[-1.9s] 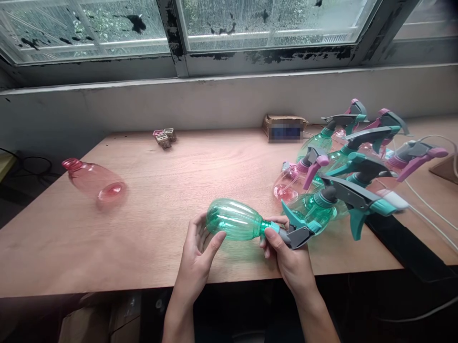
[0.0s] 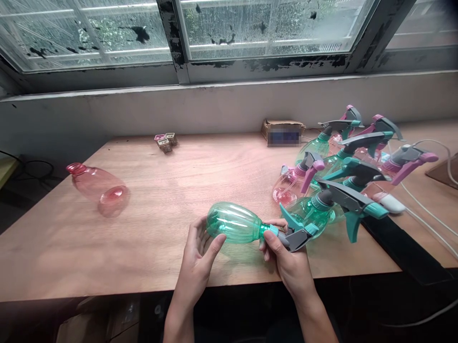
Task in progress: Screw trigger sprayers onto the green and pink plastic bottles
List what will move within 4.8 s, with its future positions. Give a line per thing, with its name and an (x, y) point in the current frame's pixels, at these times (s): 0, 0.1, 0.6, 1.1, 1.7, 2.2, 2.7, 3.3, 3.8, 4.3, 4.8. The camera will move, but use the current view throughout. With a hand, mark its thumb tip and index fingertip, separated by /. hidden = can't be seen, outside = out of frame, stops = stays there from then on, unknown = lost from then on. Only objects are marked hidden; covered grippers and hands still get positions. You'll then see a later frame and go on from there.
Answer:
left hand: (223, 231)/(213, 217) (223, 232)/(213, 217) (224, 231)/(213, 218) (223, 232)/(213, 218) (222, 233)/(212, 218) (225, 236)/(213, 218) (229, 239)/(210, 207) (221, 232)/(207, 218) (227, 238)/(209, 210) (227, 238)/(210, 209) (225, 232)/(211, 209)
right hand: (265, 231)/(266, 226) (265, 232)/(265, 226) (265, 231)/(265, 226) (265, 232)/(265, 227) (265, 232)/(265, 228) (264, 231)/(265, 227) (263, 232)/(264, 230) (259, 234)/(260, 235) (261, 233)/(262, 235) (262, 233)/(262, 232) (261, 233)/(263, 230)

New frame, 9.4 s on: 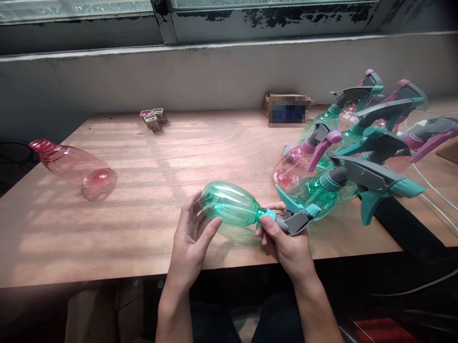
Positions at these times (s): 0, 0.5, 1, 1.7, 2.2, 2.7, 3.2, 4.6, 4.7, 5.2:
green spray bottle with teal and gray trigger: (245, 209) (246, 209) (246, 209) (247, 208) (247, 208) (240, 211) (242, 208) (237, 213) stops
left hand: (218, 218)/(204, 192) (220, 218)/(204, 191) (220, 218)/(205, 191) (220, 218)/(205, 190) (221, 218)/(205, 191) (214, 221)/(197, 195) (222, 223)/(198, 199) stops
right hand: (261, 215)/(262, 212) (261, 215)/(266, 211) (261, 216)/(266, 211) (261, 219)/(266, 210) (261, 220)/(266, 210) (252, 226)/(259, 217) (256, 220)/(260, 215) (251, 225)/(254, 217) (254, 221)/(257, 217) (252, 225)/(255, 218)

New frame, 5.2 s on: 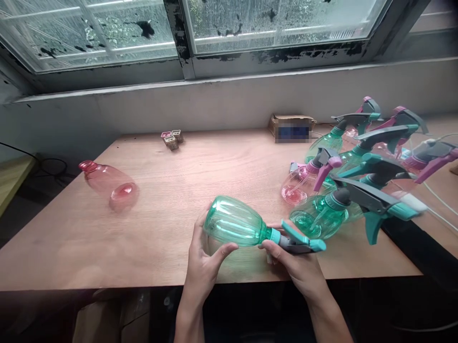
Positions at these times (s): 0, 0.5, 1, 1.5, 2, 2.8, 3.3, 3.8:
green spray bottle with teal and gray trigger: (251, 228) (246, 229) (254, 228) (241, 244) (259, 239) (198, 252) (218, 228) (223, 221)
left hand: (235, 238)/(217, 214) (229, 234)/(215, 216) (235, 243)/(214, 212) (207, 235)/(206, 211) (218, 240)/(216, 212) (166, 236)/(186, 224) unknown
right hand: (264, 239)/(267, 232) (258, 245)/(262, 231) (276, 231)/(268, 229) (254, 255)/(257, 244) (277, 222)/(279, 223) (167, 226)/(184, 229) (150, 210)/(147, 215) (164, 162)/(179, 164)

